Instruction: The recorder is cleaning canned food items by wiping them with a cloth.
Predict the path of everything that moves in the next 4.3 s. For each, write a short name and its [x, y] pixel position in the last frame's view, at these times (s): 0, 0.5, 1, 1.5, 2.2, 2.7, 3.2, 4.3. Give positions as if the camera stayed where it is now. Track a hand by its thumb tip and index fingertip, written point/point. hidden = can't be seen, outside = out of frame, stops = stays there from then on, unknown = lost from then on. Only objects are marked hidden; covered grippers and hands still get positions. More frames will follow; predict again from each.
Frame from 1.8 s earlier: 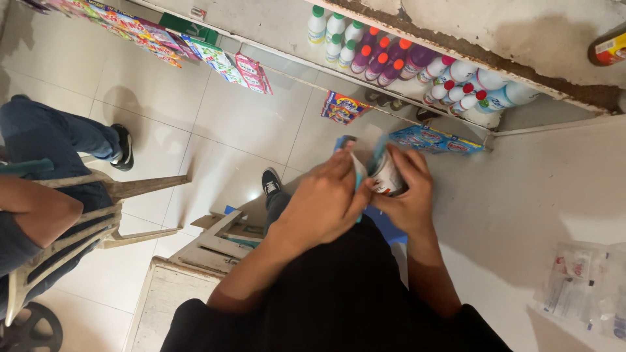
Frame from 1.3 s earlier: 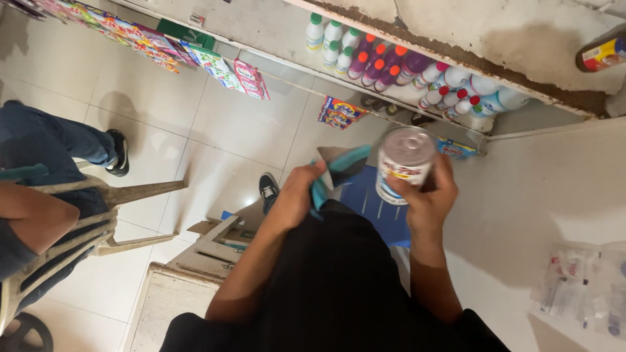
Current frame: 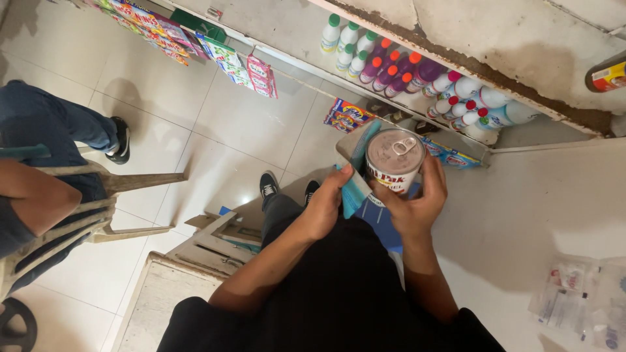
white Uni-Pak pull-tab can: [393, 166] [390, 170] [377, 186] [389, 182] [401, 173] [418, 168] [399, 174] [407, 169]
teal, grey and blue cloth: [356, 164] [357, 162] [365, 142] [375, 138] [378, 167] [379, 178] [360, 145] [354, 164]
left hand: [356, 159]/[366, 181] [353, 157]/[366, 178] [348, 145]/[373, 160] [365, 146]/[401, 156] [382, 159]/[390, 131] [382, 153]/[397, 161] [350, 128]/[363, 145] [343, 137]/[356, 156]
right hand: [364, 183]/[408, 148] [364, 198]/[402, 158] [356, 207]/[386, 174] [369, 197]/[393, 178] [381, 190]/[406, 162] [389, 186]/[439, 156] [364, 196]/[422, 149] [369, 183]/[429, 155]

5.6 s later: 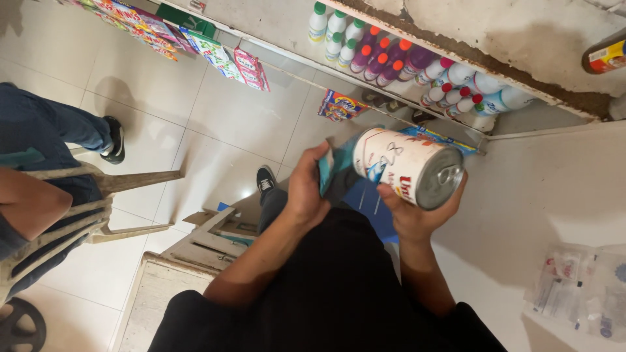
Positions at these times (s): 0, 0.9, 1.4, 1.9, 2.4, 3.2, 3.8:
white Uni-Pak pull-tab can: [408, 167] [408, 172] [396, 173] [378, 173] [380, 183] [385, 179] [372, 189]
teal, grey and blue cloth: [336, 170] [340, 172] [332, 177] [359, 159] [374, 160] [378, 150] [368, 158]
left hand: [325, 131]/[338, 161] [329, 136]/[348, 152] [316, 140]/[334, 154] [345, 178]/[364, 152] [374, 182]/[377, 149] [368, 183]/[372, 157] [366, 180]/[368, 159]
right hand: [365, 181]/[437, 150] [373, 192]/[444, 152] [351, 191]/[424, 149] [343, 185]/[383, 150] [352, 182]/[376, 151] [354, 193]/[384, 159] [347, 195]/[370, 161]

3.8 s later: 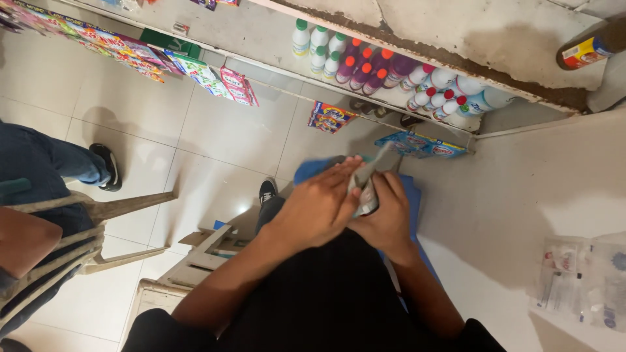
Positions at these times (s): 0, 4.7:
white Uni-Pak pull-tab can: [367, 199] outside
right hand: [343, 208]/[363, 172] [545, 138]/outside

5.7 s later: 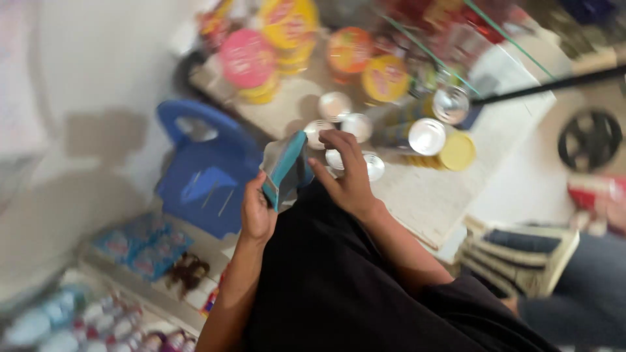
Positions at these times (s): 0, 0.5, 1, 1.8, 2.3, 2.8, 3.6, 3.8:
teal, grey and blue cloth: [285, 168] [352, 169] [355, 196] [375, 172] [376, 170] [254, 214] outside outside
can with yellow plastic lid: [455, 152] [455, 152] [455, 152] [462, 151] [467, 183] [290, 269] outside outside
left hand: [259, 177]/[275, 166] [329, 167]/[341, 162] [331, 196]/[344, 193] [353, 172]/[362, 165] [347, 181]/[355, 165] [252, 271]/[253, 246] outside outside
right hand: [308, 162]/[321, 134] [437, 182]/[457, 179] [418, 185]/[457, 180] [439, 156]/[474, 153] [437, 198]/[490, 187] [295, 297]/[301, 238] outside outside

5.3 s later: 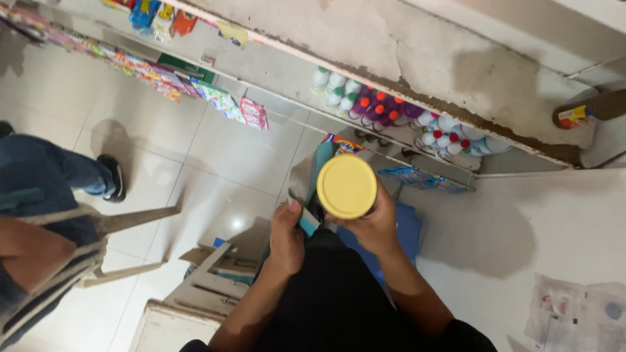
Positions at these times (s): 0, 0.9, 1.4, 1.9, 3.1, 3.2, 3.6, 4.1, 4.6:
teal, grey and blue cloth: [314, 181] [264, 224] [262, 234] [270, 232] [264, 214] [272, 221] [273, 219] [271, 245] [297, 250]
can with yellow plastic lid: [347, 187] [310, 221] [313, 228] [319, 225] [295, 243] [301, 252] [296, 257] [304, 250] [330, 238]
left hand: [287, 205]/[305, 203] [256, 249]/[277, 250] [252, 253]/[275, 269] [251, 253]/[280, 264] [251, 246]/[273, 248] [251, 246]/[271, 250] [252, 242]/[266, 259] [258, 268]/[280, 225] [278, 272]/[305, 240]
right hand: [324, 221]/[354, 168] [285, 257]/[324, 204] [279, 259]/[338, 206] [293, 258]/[337, 209] [285, 275]/[319, 214] [285, 276]/[317, 214] [285, 275]/[315, 211] [283, 280]/[313, 217] [300, 263]/[342, 209]

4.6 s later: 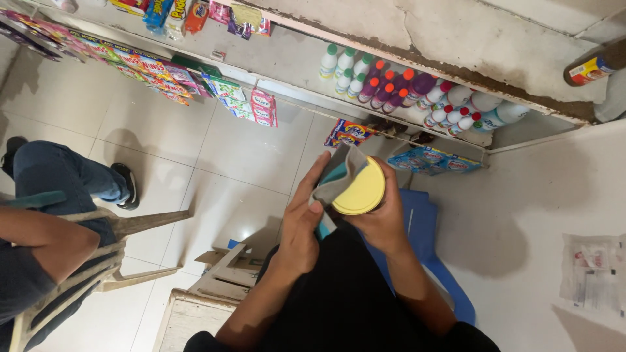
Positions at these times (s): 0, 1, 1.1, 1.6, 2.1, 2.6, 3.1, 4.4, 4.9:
teal, grey and blue cloth: [335, 180] [325, 176] [324, 178] [323, 184] [325, 187] [333, 189] [353, 202] [335, 189] [308, 180]
can with yellow plastic lid: [360, 187] [356, 187] [356, 188] [355, 193] [360, 184] [358, 193] [354, 175] [355, 197] [351, 190]
left hand: [319, 200]/[342, 172] [331, 204]/[337, 178] [322, 202]/[335, 181] [318, 209]/[338, 192] [318, 208]/[324, 165] [340, 216]/[342, 179] [350, 229]/[360, 200] [340, 209]/[341, 175] [301, 189]/[311, 161]
right hand: [331, 214]/[370, 157] [327, 221]/[365, 162] [327, 221]/[365, 164] [329, 224]/[364, 167] [328, 216]/[365, 158] [327, 222]/[351, 175] [336, 219]/[355, 187] [326, 214]/[350, 172] [328, 216]/[357, 169]

